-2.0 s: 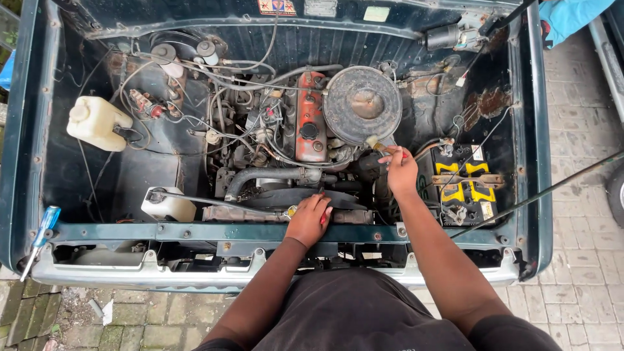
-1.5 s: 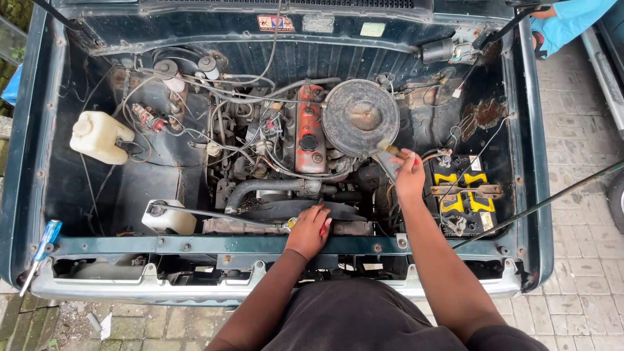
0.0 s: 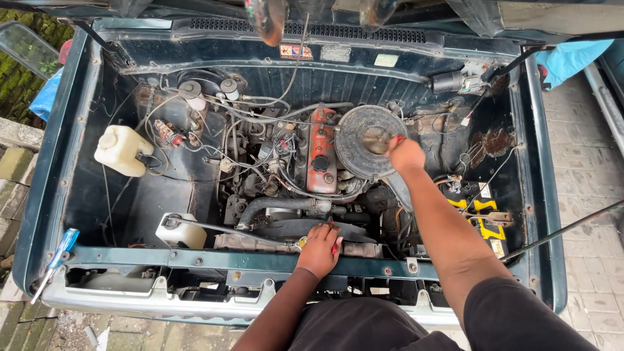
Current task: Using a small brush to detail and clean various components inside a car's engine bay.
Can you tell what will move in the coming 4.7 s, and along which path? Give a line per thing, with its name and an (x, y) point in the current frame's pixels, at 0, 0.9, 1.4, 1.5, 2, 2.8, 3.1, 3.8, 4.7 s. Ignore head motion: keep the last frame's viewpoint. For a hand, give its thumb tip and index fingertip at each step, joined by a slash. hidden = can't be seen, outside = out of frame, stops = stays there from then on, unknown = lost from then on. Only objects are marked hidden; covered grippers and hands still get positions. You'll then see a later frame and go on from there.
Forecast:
round wooden brush with red tip: (389, 140) (367, 227) (379, 229) (371, 229) (387, 275) (361, 275) (363, 279) (408, 255) (408, 279)
flat red-handled brush: (334, 248) (334, 241) (286, 218) (284, 215) (280, 252) (310, 260) (311, 260) (356, 246) (372, 268)
left hand: (341, 240)/(338, 230) (341, 237)/(339, 224) (293, 218)/(294, 215) (286, 211)/(289, 210) (276, 237)/(288, 235) (307, 279)/(312, 280) (309, 277)/(314, 283) (362, 253)/(369, 250) (367, 261)/(378, 246)
right hand: (389, 140)/(393, 154) (374, 226)/(367, 235) (381, 228)/(379, 232) (377, 229)/(372, 231) (384, 248)/(377, 260) (367, 288)/(371, 286) (368, 289)/(375, 295) (401, 260)/(408, 274) (392, 279)/(386, 274)

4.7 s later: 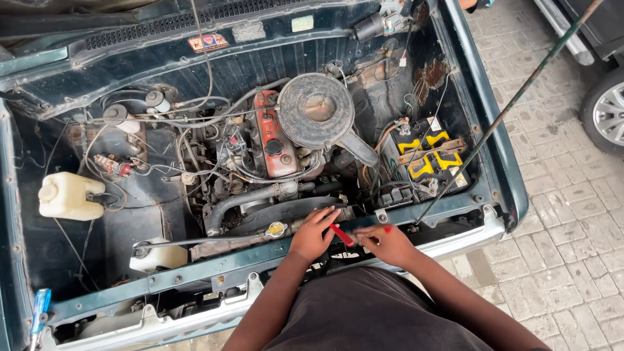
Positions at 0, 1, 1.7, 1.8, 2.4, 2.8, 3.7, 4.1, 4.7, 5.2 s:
round wooden brush with red tip: (373, 232) (472, 197) (481, 190) (493, 166) (475, 140) (477, 134) (470, 128) (476, 126) (471, 117) (466, 112)
flat red-handled brush: (340, 233) (319, 196) (323, 199) (325, 197) (488, 223) (508, 205) (478, 183) (480, 174) (464, 178) (477, 183)
left hand: (334, 228)/(340, 211) (327, 200)/(325, 191) (331, 199)/(322, 198) (331, 198)/(324, 192) (470, 206)/(458, 197) (507, 188)/(494, 180) (479, 168)/(468, 173) (485, 163)/(472, 166) (469, 167)/(456, 172) (482, 175)/(470, 177)
right hand: (358, 238)/(353, 234) (466, 197)/(465, 190) (479, 189)/(477, 206) (487, 165)/(481, 182) (471, 137)/(469, 142) (476, 131)/(475, 148) (469, 129)/(461, 129) (476, 127)/(465, 130) (476, 118)/(467, 120) (469, 111)/(460, 118)

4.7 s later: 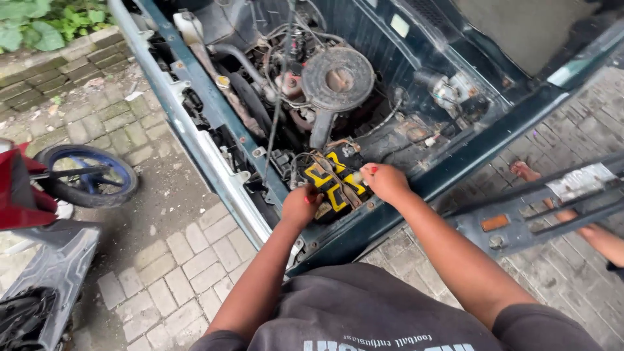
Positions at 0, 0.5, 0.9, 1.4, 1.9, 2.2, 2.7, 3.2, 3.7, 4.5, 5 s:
round wooden brush with red tip: (366, 173) (364, 160) (369, 154) (340, 146) (328, 187) (328, 195) (312, 194) (305, 165) (296, 155) (306, 167) (297, 166)
flat red-handled brush: (313, 199) (311, 209) (300, 211) (304, 212) (298, 218) (260, 214) (217, 223) (187, 151) (205, 116) (193, 112) (190, 114)
left hand: (322, 196)/(318, 193) (318, 209)/(316, 204) (309, 211)/(308, 208) (312, 207)/(309, 201) (303, 214)/(304, 204) (271, 216)/(276, 211) (232, 219)/(235, 217) (202, 145)/(207, 143) (215, 114)/(222, 112) (206, 112)/(212, 111) (204, 114)/(211, 113)
right hand: (363, 172)/(366, 176) (363, 159)/(359, 162) (366, 152)/(368, 157) (338, 149)/(335, 144) (325, 190)/(325, 185) (324, 195)/(326, 192) (310, 196)/(308, 191) (299, 166)/(305, 169) (289, 154)/(296, 160) (305, 165)/(305, 162) (291, 164)/(285, 172)

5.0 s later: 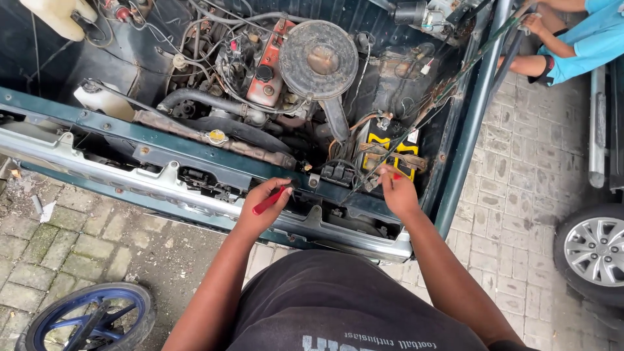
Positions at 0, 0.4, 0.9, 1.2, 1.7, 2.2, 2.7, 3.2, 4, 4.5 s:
round wooden brush with red tip: (387, 173) (398, 193) (373, 205) (369, 197) (399, 199) (370, 225) (409, 203) (426, 183) (408, 196) (409, 179)
flat red-handled brush: (272, 200) (272, 203) (270, 201) (271, 202) (263, 196) (287, 184) (283, 184) (270, 185) (263, 182) (256, 189)
left hand: (289, 191)/(290, 184) (290, 193)/(291, 185) (288, 192)/(289, 185) (290, 193)/(291, 186) (278, 185)/(273, 181) (300, 184)/(301, 176) (296, 179)/(298, 172) (283, 176)/(285, 168) (279, 178)/(279, 173) (274, 185)/(273, 180)
right hand: (383, 175)/(377, 185) (400, 195)/(391, 188) (371, 205)/(363, 193) (367, 200)/(364, 192) (393, 200)/(394, 196) (368, 229)/(360, 218) (417, 204)/(406, 198) (430, 186)/(420, 177) (417, 194)/(400, 189) (411, 179)/(396, 176)

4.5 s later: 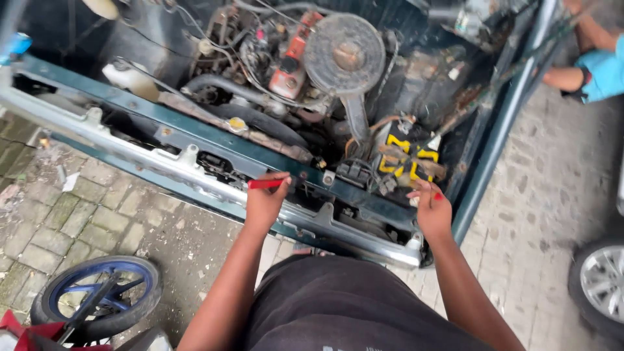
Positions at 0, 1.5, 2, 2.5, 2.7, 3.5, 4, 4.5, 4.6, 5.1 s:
round wooden brush with red tip: (425, 188) (338, 172) (330, 165) (336, 164) (331, 168) (312, 149) (270, 117) (265, 124) (281, 126) (326, 172)
flat red-handled brush: (270, 182) (202, 119) (195, 98) (224, 107) (227, 110) stops
left hand: (288, 180)/(287, 175) (214, 121)/(211, 132) (204, 101)/(211, 97) (228, 102)/(235, 101) (231, 106)/(237, 104) stops
right hand: (427, 188)/(411, 184) (333, 173)/(336, 168) (330, 159)/(323, 170) (329, 166)/(337, 159) (326, 168)/(331, 165) (310, 145)/(310, 152) (272, 112)/(269, 118) (266, 121)/(260, 130) (277, 129)/(280, 129) (320, 172)/(329, 169)

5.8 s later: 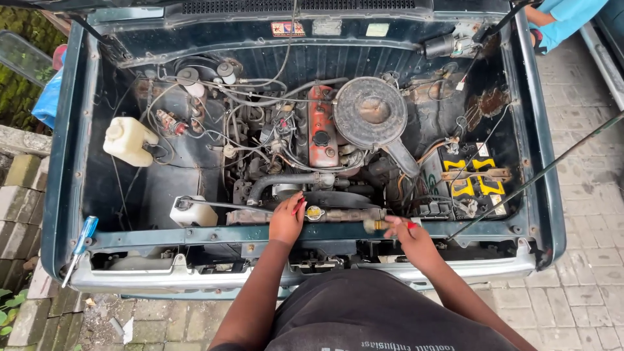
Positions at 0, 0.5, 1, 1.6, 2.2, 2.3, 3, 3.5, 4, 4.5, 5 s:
round wooden brush with red tip: (389, 225) (365, 215) (334, 197) (364, 219) (369, 236) (369, 237) (396, 260) (396, 263) (347, 264) (331, 230) (344, 232)
flat red-handled brush: (298, 207) (297, 208) (296, 209) (298, 206) (305, 205) (297, 203) (266, 223) (260, 240) (271, 213) (275, 215) (277, 217)
left hand: (304, 204)/(301, 194) (304, 204)/(299, 196) (303, 204)/(298, 199) (304, 203)/(299, 198) (309, 206)/(307, 197) (304, 204)/(303, 195) (277, 222)/(280, 215) (264, 234)/(276, 226) (275, 213)/(281, 207) (281, 217)/(288, 210) (282, 218)/(291, 212)
right hand: (400, 221)/(384, 229) (370, 209)/(361, 219) (331, 192)/(333, 206) (370, 219)/(359, 212) (374, 245)/(365, 230) (373, 247)/(365, 232) (405, 263)/(390, 254) (403, 261)/(388, 258) (354, 257)/(344, 263) (330, 231)/(325, 234) (343, 232)/(339, 225)

